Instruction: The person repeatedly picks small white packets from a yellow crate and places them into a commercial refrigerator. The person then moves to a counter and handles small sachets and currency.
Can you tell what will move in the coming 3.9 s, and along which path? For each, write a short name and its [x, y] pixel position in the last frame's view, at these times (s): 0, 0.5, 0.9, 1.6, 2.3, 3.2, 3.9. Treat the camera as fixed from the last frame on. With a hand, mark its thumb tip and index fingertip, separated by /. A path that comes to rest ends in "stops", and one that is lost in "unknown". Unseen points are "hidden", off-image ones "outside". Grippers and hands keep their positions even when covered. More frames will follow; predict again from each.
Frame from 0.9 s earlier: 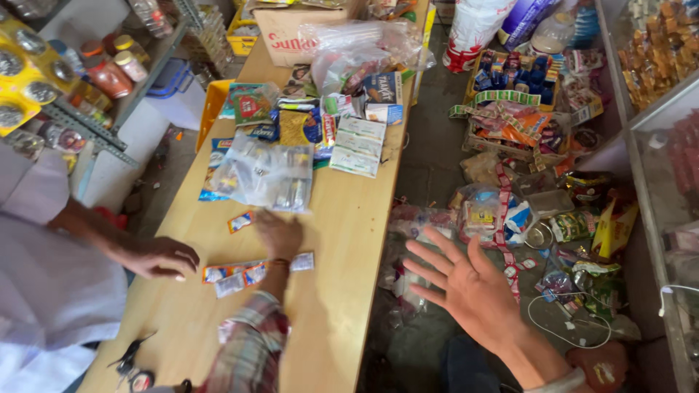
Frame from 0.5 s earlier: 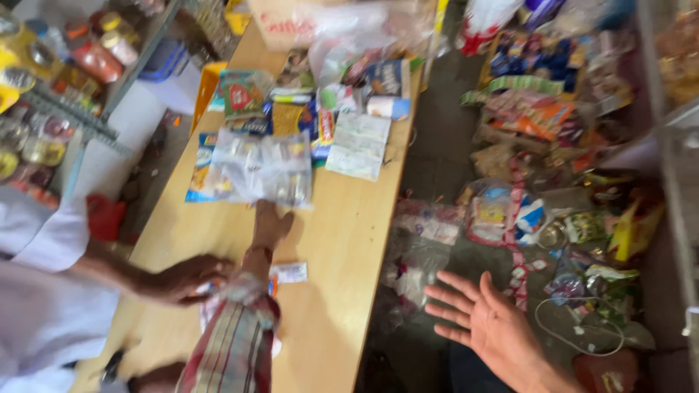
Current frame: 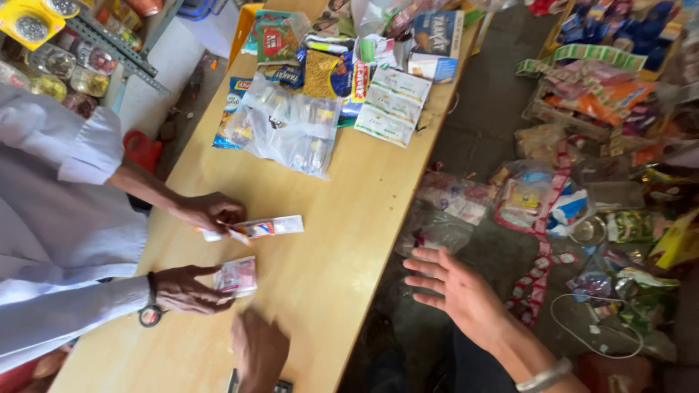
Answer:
folded banknotes: hidden hidden hidden [355, 255] [443, 213] [497, 147] [493, 167]
left hand: [275, 321]/[257, 317] [305, 332]/[301, 289] [352, 282]/[350, 247] [350, 254]/[342, 244] [450, 209]/[445, 210] [481, 122]/[478, 137] [482, 156]/[483, 147]
right hand: [446, 250]/[415, 254] [424, 256]/[400, 261] [397, 279]/[384, 279] [369, 267]/[376, 257] [464, 208]/[461, 202] [515, 161]/[502, 148] [503, 163]/[490, 157]

